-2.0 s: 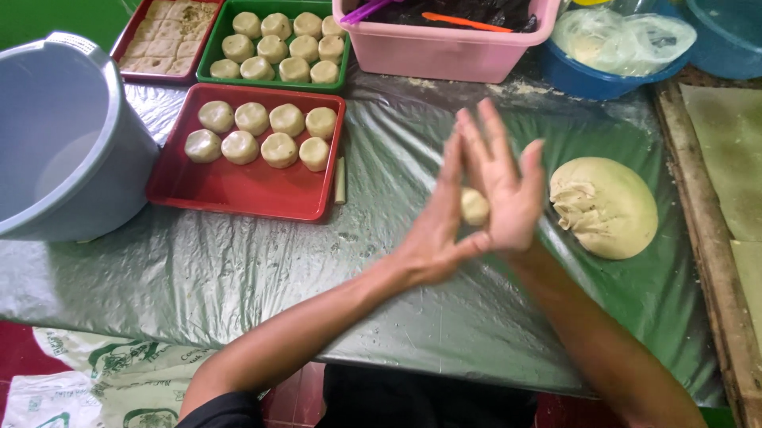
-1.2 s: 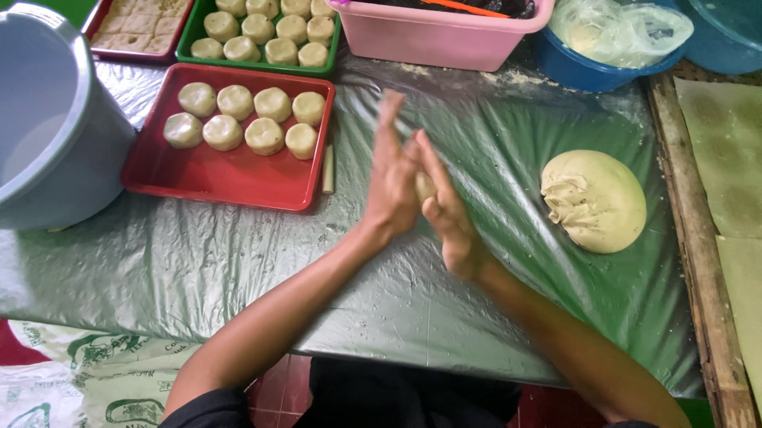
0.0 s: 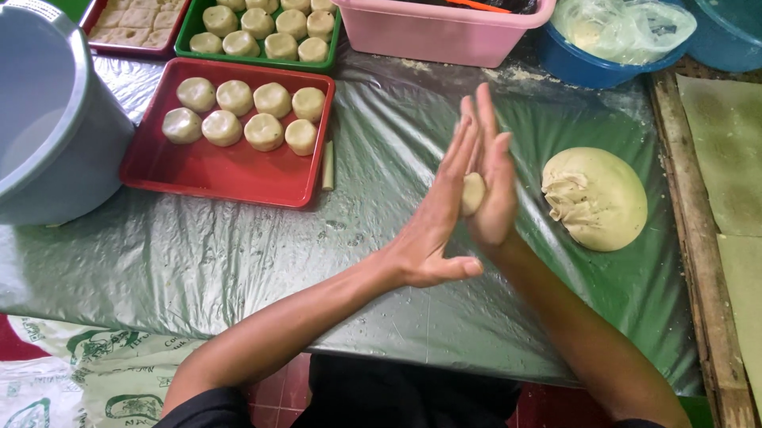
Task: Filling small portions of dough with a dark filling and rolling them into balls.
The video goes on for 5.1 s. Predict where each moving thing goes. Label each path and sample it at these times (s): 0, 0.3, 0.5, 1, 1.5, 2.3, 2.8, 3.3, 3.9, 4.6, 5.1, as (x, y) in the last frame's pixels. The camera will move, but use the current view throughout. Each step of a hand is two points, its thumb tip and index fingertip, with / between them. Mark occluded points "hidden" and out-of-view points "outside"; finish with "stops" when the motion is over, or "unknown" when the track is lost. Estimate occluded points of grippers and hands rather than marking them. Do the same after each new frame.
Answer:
small dough ball: (472, 194) (423, 180) (422, 176) (421, 169) (427, 162) (433, 177) (425, 178) (433, 183) (442, 179) stops
left hand: (485, 274)/(477, 129) (421, 146)/(405, 71) (437, 138)/(409, 82) (432, 142)/(420, 133) (453, 164)/(416, 136) (444, 163)/(412, 123) (453, 183)/(421, 132) (444, 165)/(422, 140) (457, 190)/(415, 135) (447, 167)/(420, 135) (455, 190)/(427, 140)
right hand: (505, 139)/(485, 85) (430, 185)/(423, 141) (447, 176)/(430, 119) (435, 183)/(443, 124) (421, 174)/(431, 147) (408, 203)/(416, 139) (419, 185)/(416, 157) (414, 188)/(418, 166) (419, 183)/(418, 165) (418, 192)/(423, 167) (421, 183)/(422, 174)

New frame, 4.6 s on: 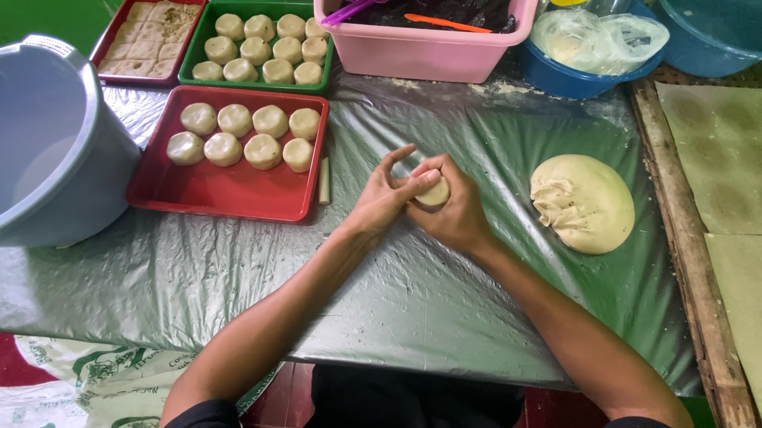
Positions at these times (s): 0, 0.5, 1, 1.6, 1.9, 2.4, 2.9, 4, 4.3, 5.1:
small dough ball: (431, 190) (436, 189) (423, 183) (431, 192) (428, 193) (413, 182) (408, 186) stops
left hand: (435, 174)/(411, 147) (444, 195)/(418, 150) (431, 187)/(407, 142) (434, 179)/(413, 156) (434, 184)/(410, 151) (449, 207)/(435, 179) (443, 207)/(425, 192) (442, 205)/(423, 191) (441, 206)/(421, 190) (444, 203)/(426, 186)
right hand: (409, 198)/(412, 175) (412, 190)/(412, 181) (406, 202)/(402, 163) (409, 201)/(399, 178) (405, 207)/(405, 179) (414, 194)/(406, 163) (410, 193)/(396, 172) (414, 194)/(391, 175) (411, 194)/(391, 178) (400, 202)/(396, 166)

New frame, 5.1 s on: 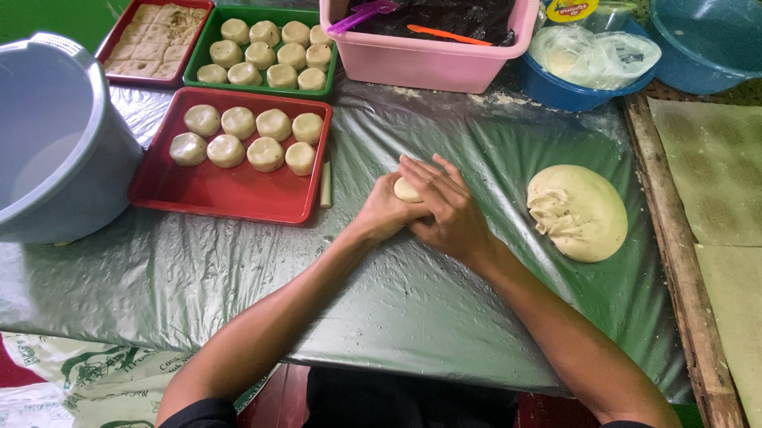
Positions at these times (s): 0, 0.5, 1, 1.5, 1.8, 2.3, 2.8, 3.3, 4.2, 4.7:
small dough ball: (410, 189) (410, 183) (420, 180) (431, 198) (425, 196) (418, 184) (407, 179) (409, 188) stops
left hand: (445, 208)/(428, 191) (425, 176)/(429, 171) (428, 175)/(410, 156) (434, 183)/(416, 154) (434, 177)/(417, 155) (445, 205)/(428, 170) (444, 196)/(426, 182) (440, 205)/(426, 193) (447, 213)/(431, 198) (443, 208)/(427, 190)
right hand: (402, 206)/(400, 170) (395, 214)/(419, 144) (406, 194)/(420, 170) (400, 201)/(411, 188) (402, 205)/(410, 177) (413, 198)/(412, 161) (417, 193)/(410, 169) (403, 200)/(399, 176) (408, 201)/(397, 177) (409, 199)/(400, 172)

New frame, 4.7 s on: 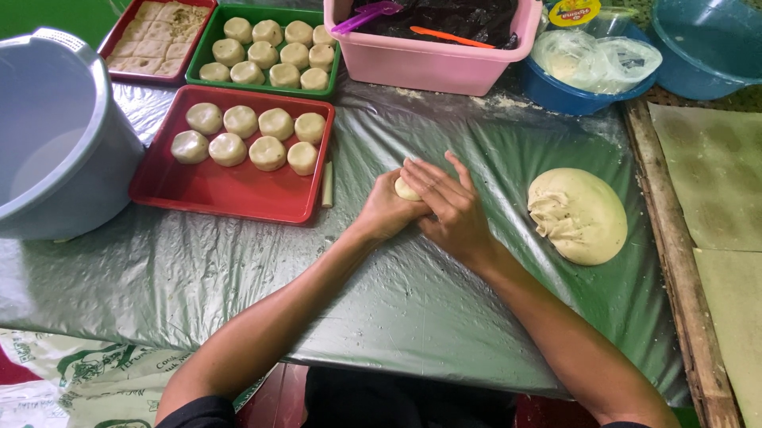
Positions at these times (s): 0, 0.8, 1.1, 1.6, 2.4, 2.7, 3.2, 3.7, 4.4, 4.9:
small dough ball: (408, 188) (414, 188) (404, 190) (404, 191) (417, 183) (415, 180) (421, 179) (436, 193) (427, 185) (415, 183)
left hand: (444, 209)/(428, 190) (449, 212)/(433, 191) (445, 201)/(427, 190) (446, 200)/(426, 194) (410, 161)/(435, 175) (428, 163)/(431, 162) (442, 172)/(437, 176) (450, 202)/(435, 178) (438, 186)/(428, 170) (451, 204)/(434, 187)
right hand: (410, 199)/(402, 172) (423, 194)/(411, 169) (413, 201)/(395, 181) (412, 201)/(393, 180) (408, 197)/(410, 166) (409, 199)/(420, 147) (413, 193)/(426, 157) (414, 193)/(415, 178) (411, 205)/(417, 157) (417, 198)/(413, 161)

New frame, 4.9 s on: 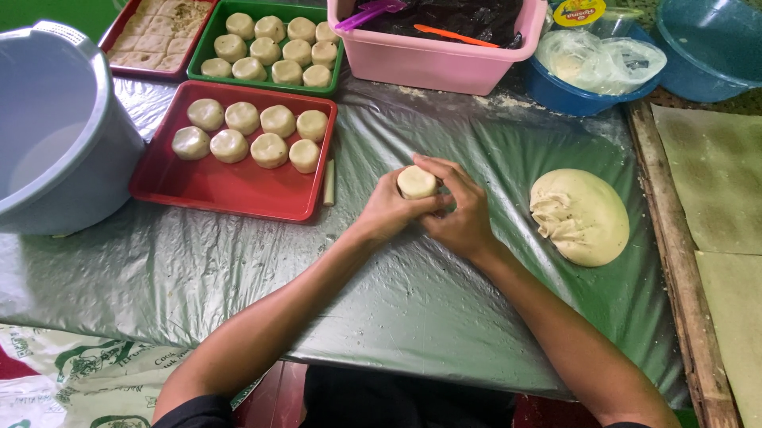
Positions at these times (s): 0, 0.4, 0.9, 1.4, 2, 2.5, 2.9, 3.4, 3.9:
small dough ball: (417, 182) (417, 188) (414, 192) (412, 193) (410, 187) (409, 192) (412, 178) (418, 180) (434, 196)
left hand: (453, 203)/(436, 186) (452, 209)/(435, 186) (449, 212)/(434, 198) (450, 214)/(435, 197) (445, 208)/(432, 196) (445, 213)/(425, 201) (439, 190)/(431, 169) (438, 172)/(413, 148) (442, 190)/(417, 150)
right hand: (419, 196)/(416, 160) (429, 187)/(415, 170) (402, 197)/(399, 177) (409, 195)/(398, 177) (414, 198)/(396, 186) (406, 204)/(395, 187) (406, 204)/(425, 146) (407, 192)/(420, 164) (405, 207)/(413, 183)

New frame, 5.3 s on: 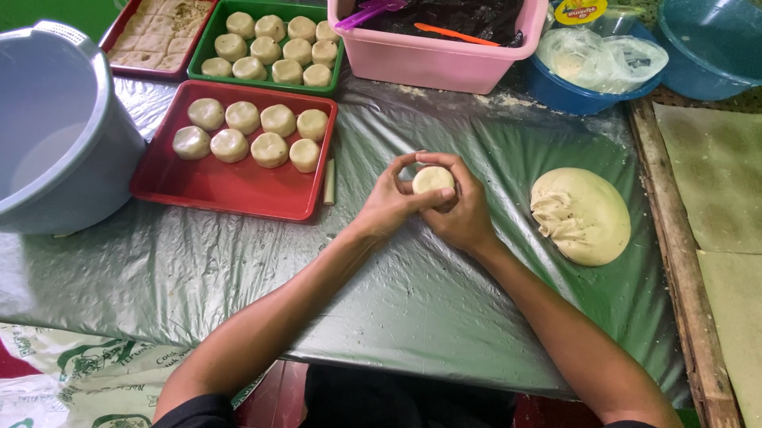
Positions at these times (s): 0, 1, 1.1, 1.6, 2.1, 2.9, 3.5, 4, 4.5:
small dough ball: (433, 184) (418, 179) (414, 181) (418, 191) (416, 194) (416, 194) (415, 194) (411, 185) (421, 188)
left hand: (445, 195)/(423, 155) (454, 200)/(433, 177) (454, 200)/(435, 182) (451, 211)/(437, 196) (450, 215)/(436, 204) (450, 211)/(434, 202) (450, 211)/(438, 201) (449, 205)/(435, 188) (435, 175)/(427, 150)
right hand: (415, 199)/(419, 160) (429, 191)/(423, 161) (425, 193)/(417, 168) (410, 195)/(403, 174) (410, 197)/(399, 181) (413, 195)/(400, 183) (409, 196)/(400, 184) (413, 195)/(403, 170) (408, 199)/(414, 163)

